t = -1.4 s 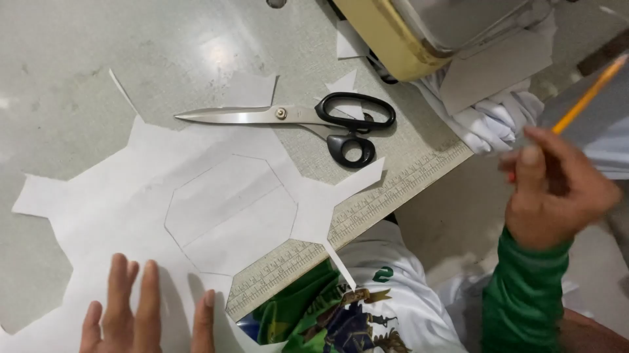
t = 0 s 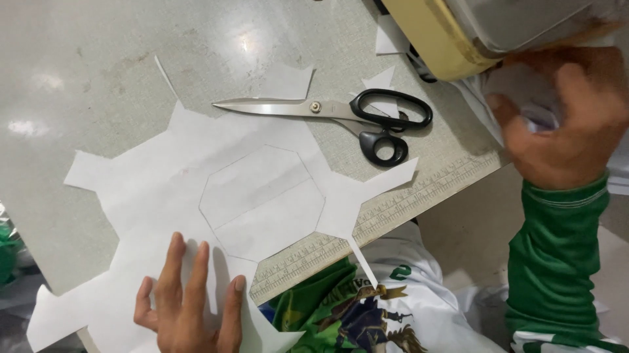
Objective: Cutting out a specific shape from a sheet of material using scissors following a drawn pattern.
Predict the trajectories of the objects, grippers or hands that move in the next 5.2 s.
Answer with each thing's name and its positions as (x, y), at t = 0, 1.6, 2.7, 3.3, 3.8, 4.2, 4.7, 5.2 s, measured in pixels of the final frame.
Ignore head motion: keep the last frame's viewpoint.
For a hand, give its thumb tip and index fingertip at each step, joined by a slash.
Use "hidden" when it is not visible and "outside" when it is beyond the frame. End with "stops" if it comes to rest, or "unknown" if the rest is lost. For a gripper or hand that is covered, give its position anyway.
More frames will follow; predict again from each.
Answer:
black-handled scissors: (324, 108) (324, 108) (332, 118) (351, 119) (421, 249) (360, 258) (392, 248) (358, 252)
large white paper sheet with drawn octagon: (197, 226) (197, 226) (154, 264) (188, 261) (196, 246) (193, 242) (187, 245) (193, 237)
right hand: (496, 90)/(534, 61) (539, 133)/(568, 123) (393, 156)/(357, 92) (393, 166)/(354, 97) (474, 297)/(443, 254) (428, 301)/(392, 260) (464, 281)/(421, 251) (393, 307)/(381, 255)

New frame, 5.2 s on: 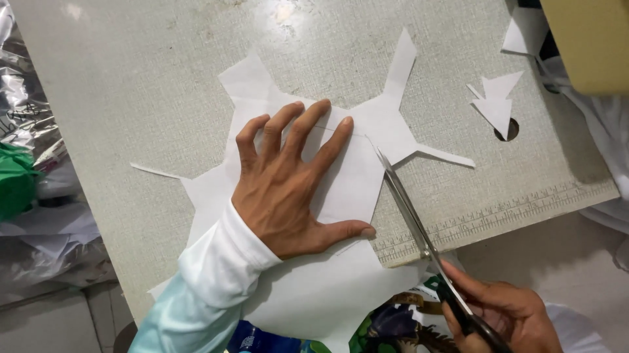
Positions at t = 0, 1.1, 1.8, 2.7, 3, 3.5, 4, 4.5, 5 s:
black-handled scissors: (430, 257) (429, 254) (430, 256) (432, 262) (434, 266) (428, 260) (425, 257) (423, 251) (436, 238)
left hand: (377, 240)/(348, 122) (374, 231)/(342, 125) (371, 223)/(342, 126) (370, 217)/(345, 131) (375, 218)/(347, 131) (375, 220)/(349, 134) (376, 221)/(349, 136) (379, 227)/(355, 142) (373, 243)/(345, 152)
right hand: (459, 322)/(442, 264) (436, 332)/(443, 257) (455, 346)/(448, 264) (460, 341)/(446, 270) (446, 314)/(448, 270) (455, 337)/(447, 271) (436, 332)/(444, 267) (429, 323)/(439, 263) (444, 315)/(456, 250)

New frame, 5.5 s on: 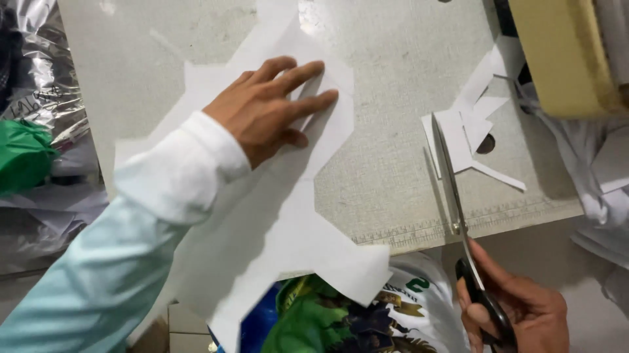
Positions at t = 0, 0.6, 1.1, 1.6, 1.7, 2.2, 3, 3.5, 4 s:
black-handled scissors: (461, 229) (529, 215) (553, 217) (531, 249) (525, 244) (507, 231) (518, 176) (514, 172) hidden
large white paper sheet with drawn octagon: (251, 172) (233, 119) stops
two-pronged white paper offcut: (456, 139) (463, 139) (473, 143) (452, 166) (457, 165) (478, 192) (492, 243) hidden hidden
squarish white paper scrap: (508, 57) (508, 57) (508, 57) (492, 68) (485, 82) (462, 120) hidden hidden hidden
jagged white paper scrap: (488, 106) (488, 106) (488, 106) (468, 111) (463, 112) (439, 118) hidden hidden hidden
left hand: (300, 143)/(334, 94) (415, 178)/(441, 110) (470, 203)/(487, 161) (447, 161)/(503, 94) (451, 147)/(489, 107) (509, 220)/(501, 135) (482, 216)/(498, 204) (498, 227)/(481, 226) (514, 236)/(489, 230)
right hand: (467, 311)/(482, 242) (530, 302)/(540, 229) (541, 299)/(567, 229) (541, 253)/(542, 304) (539, 252)/(540, 293) (526, 257)/(507, 254) (549, 223)/(523, 209) (549, 235)/(528, 185) unknown

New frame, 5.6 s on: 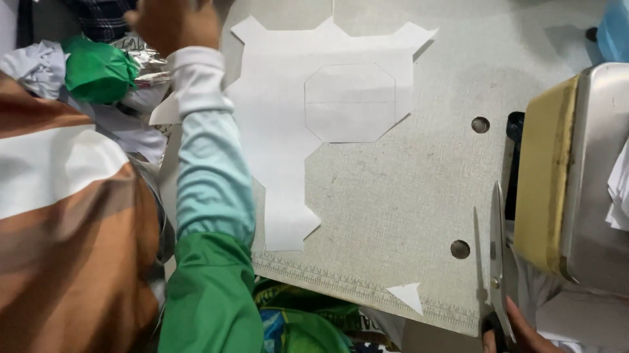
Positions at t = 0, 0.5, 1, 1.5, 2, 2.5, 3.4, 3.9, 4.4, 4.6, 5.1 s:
black-handled scissors: (497, 282) (498, 280) (498, 277) (501, 290) (431, 301) outside outside (417, 352) (412, 346) (410, 350) (404, 343)
large white paper sheet with drawn octagon: (287, 113) (318, 150) (333, 179) (341, 178) (343, 185) (317, 183) (300, 188) (301, 202) (301, 201) stops

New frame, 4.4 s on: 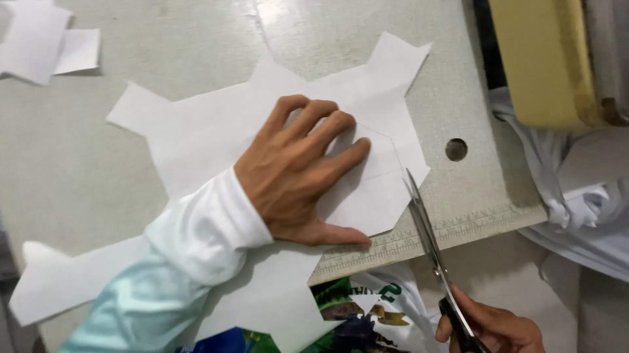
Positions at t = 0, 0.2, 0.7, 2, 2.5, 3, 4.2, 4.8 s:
black-handled scissors: (440, 272) (440, 275) (432, 274) (438, 286) (440, 291) (438, 293) (434, 287) (432, 285)
large white paper sheet with drawn octagon: (246, 186) (249, 179) (251, 177) (263, 175) (266, 175) (267, 177) (271, 181) (273, 185)
left hand: (370, 253)/(359, 146) (371, 226)/(359, 144) (337, 151)/(359, 141) (328, 138)/(364, 144) (331, 139)/(365, 147) (334, 146)/(366, 149) (334, 158)/(369, 154) (333, 163)/(370, 160)
right hand: (459, 344)/(455, 288) (461, 334)/(455, 286) (444, 341)/(445, 286) outside/(457, 302) outside/(463, 309) outside/(457, 303) outside/(450, 298) outside/(451, 300)

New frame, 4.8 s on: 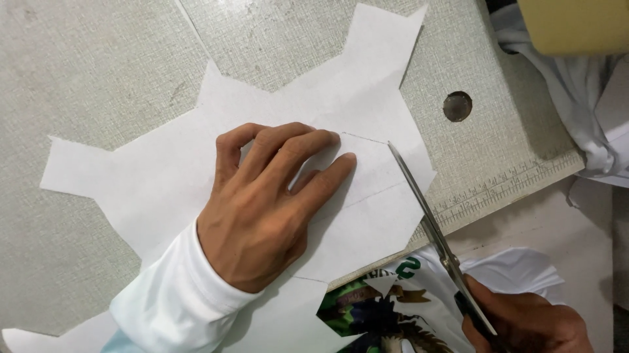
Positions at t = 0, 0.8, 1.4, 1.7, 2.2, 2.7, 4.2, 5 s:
black-handled scissors: (450, 263) (466, 254) (480, 246) (451, 277) (452, 268) (445, 270) (452, 272) (446, 278)
large white paper sheet with drawn octagon: (226, 221) (206, 228) (175, 159) (181, 160) (177, 164) (180, 158) (180, 155) (189, 148)
left hand: (299, 171)/(342, 159) (310, 152)/(314, 140) (361, 280)/(336, 135) (354, 251)/(337, 155) (350, 245)/(339, 171) (355, 257)/(357, 189) (358, 258)/(351, 194) (358, 256)/(352, 193)

